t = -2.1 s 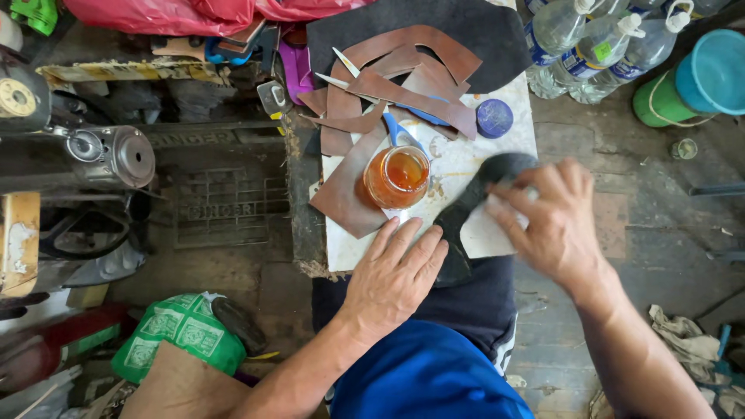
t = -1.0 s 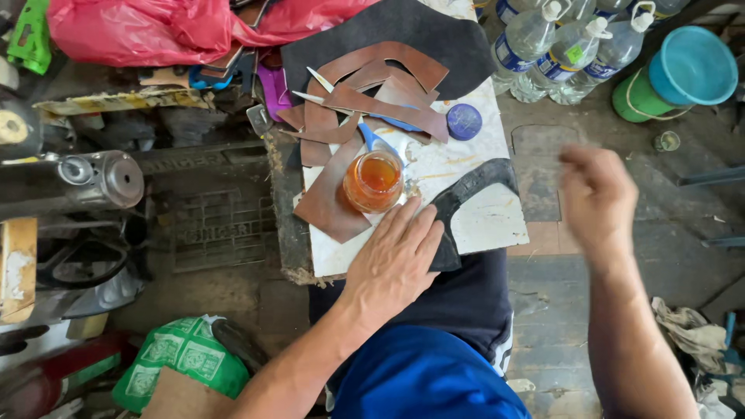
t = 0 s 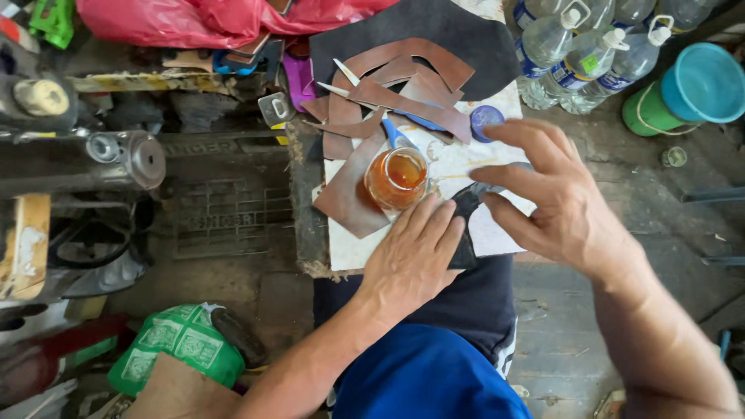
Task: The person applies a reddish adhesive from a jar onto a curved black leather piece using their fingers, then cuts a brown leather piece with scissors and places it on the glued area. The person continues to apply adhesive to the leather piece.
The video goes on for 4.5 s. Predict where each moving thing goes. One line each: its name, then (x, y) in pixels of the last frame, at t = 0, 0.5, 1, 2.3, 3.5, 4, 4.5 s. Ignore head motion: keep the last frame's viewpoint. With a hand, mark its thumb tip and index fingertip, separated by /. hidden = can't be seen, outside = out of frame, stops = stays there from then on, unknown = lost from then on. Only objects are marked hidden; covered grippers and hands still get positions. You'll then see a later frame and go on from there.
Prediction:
curved black leather piece: (470, 198) (459, 225) (462, 198) (470, 194) (456, 231) (461, 198) (467, 193)
left hand: (454, 273)/(459, 217) (446, 267)/(445, 231) (443, 244)/(445, 228) (447, 257)/(449, 223) (449, 267)/(442, 232) (453, 263)/(447, 227) (453, 260)/(448, 226)
right hand: (486, 194)/(473, 177) (432, 187)/(406, 175) (516, 209)/(502, 171) (466, 228)/(465, 196) (422, 206)/(407, 171) (480, 216)/(465, 193) (475, 229)/(471, 193)

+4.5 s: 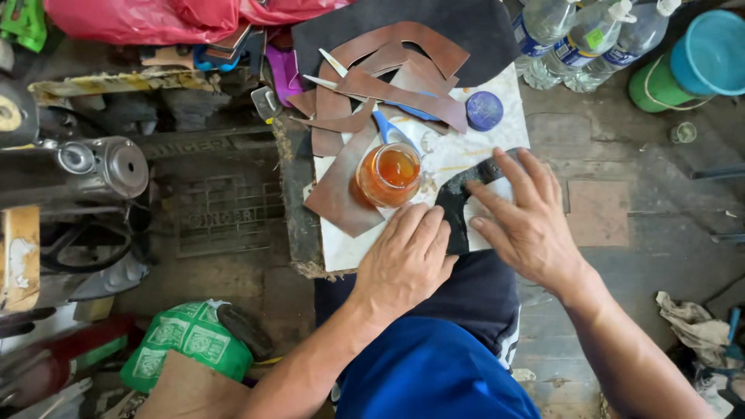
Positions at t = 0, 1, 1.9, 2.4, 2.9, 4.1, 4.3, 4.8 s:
curved black leather piece: (464, 185) (463, 183) (460, 183) (463, 184) (461, 187) (480, 181) (474, 188) (452, 209)
left hand: (451, 255)/(445, 221) (452, 255)/(444, 222) (451, 256)/(441, 223) (445, 250)/(441, 233) (437, 247)/(442, 246) (450, 266)/(452, 224) (436, 251)/(449, 234) (429, 252)/(443, 236)
right hand: (473, 223)/(469, 185) (469, 217)/(466, 195) (471, 211)/(469, 188) (462, 239)/(456, 203) (459, 245)/(447, 210) (549, 167)/(541, 140) (444, 202)/(426, 175) (411, 198)/(393, 183)

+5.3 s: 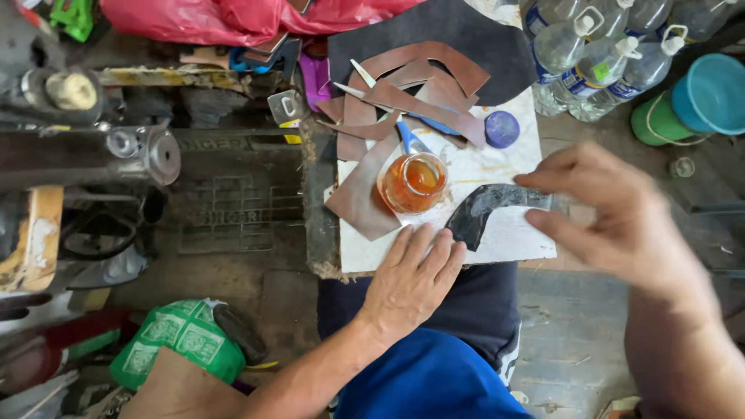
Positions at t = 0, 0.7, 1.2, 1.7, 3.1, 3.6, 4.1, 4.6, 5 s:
curved black leather piece: (489, 197) (487, 196) (488, 196) (484, 198) (465, 229) (485, 200) stops
right hand: (529, 217)/(517, 180) (482, 235)/(492, 199) (483, 223)/(495, 189) (467, 249)/(468, 211) (452, 194)/(423, 181) (548, 231)/(527, 215) (504, 229)/(473, 207) (508, 229)/(473, 220) (510, 218)/(470, 207)

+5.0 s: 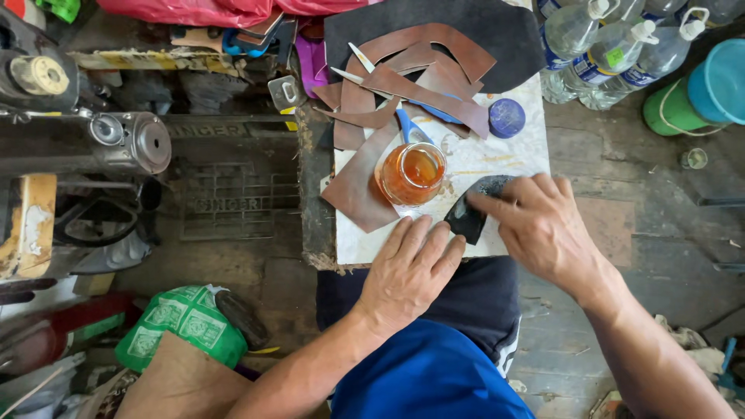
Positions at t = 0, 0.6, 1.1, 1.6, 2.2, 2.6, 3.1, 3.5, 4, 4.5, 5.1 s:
curved black leather piece: (487, 187) (481, 193) (464, 227) (487, 191) (492, 189) (493, 190) (492, 189) (493, 189) (493, 187) (489, 188) (484, 195)
right hand: (510, 210)/(469, 198) (506, 207)/(476, 196) (432, 203)/(425, 167) (545, 230)/(522, 199) (491, 236)/(488, 214) (492, 236)/(490, 215) (486, 259)/(478, 233) (491, 235)/(488, 199) (483, 266)/(474, 245) (481, 261)/(471, 235) (500, 227)/(485, 195)

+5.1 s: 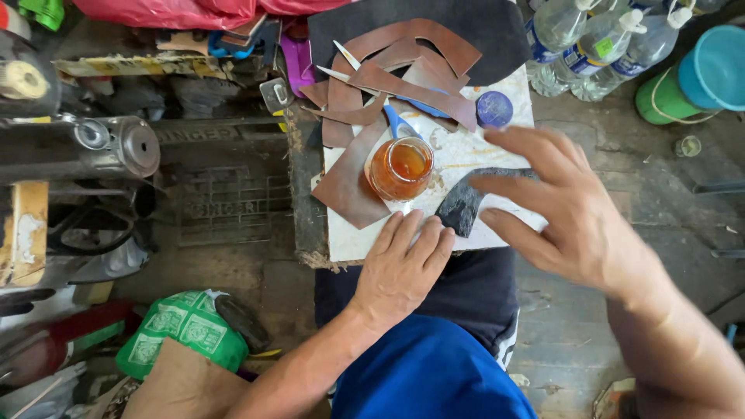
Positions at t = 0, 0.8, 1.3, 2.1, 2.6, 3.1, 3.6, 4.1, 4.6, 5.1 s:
curved black leather piece: (473, 186) (456, 192) (471, 181) (474, 180) (473, 178) (468, 188) (457, 215) (476, 182) stops
right hand: (486, 215)/(470, 185) (467, 229)/(454, 211) (480, 213)/(448, 205) (487, 215)/(447, 211) (477, 215)/(440, 216) (497, 195)/(467, 190) (421, 205)/(413, 169) (526, 214)/(502, 190) (484, 240)/(464, 218) (479, 216)/(451, 197)

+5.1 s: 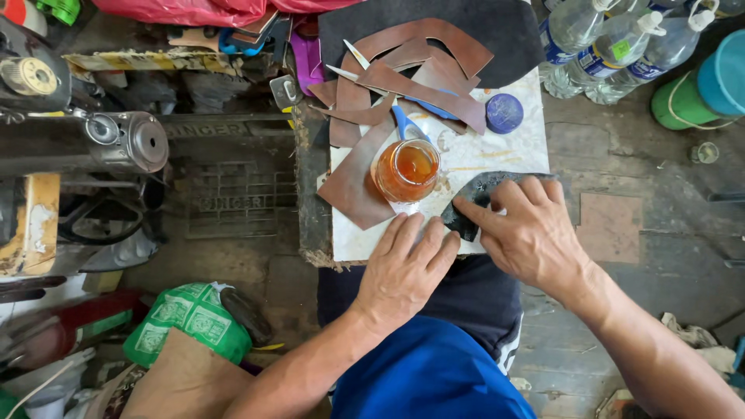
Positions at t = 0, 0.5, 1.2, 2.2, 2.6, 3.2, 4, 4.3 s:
curved black leather piece: (485, 184) (485, 185) (485, 184) (498, 185) (501, 186) (516, 193) (584, 205) (675, 294)
left hand: (449, 249)/(453, 234) (446, 248)/(452, 232) (442, 246)/(446, 233) (445, 245)/(449, 236) (446, 247)/(449, 238) (449, 267)/(445, 259) (554, 232)/(531, 148) (604, 298)/(619, 193)
right hand: (484, 222)/(457, 202) (500, 242)/(469, 229) (493, 216)/(459, 211) (585, 188)/(592, 146) (572, 192)/(572, 147) (599, 168)/(589, 131) (620, 145)/(585, 104) (671, 195)/(636, 135)

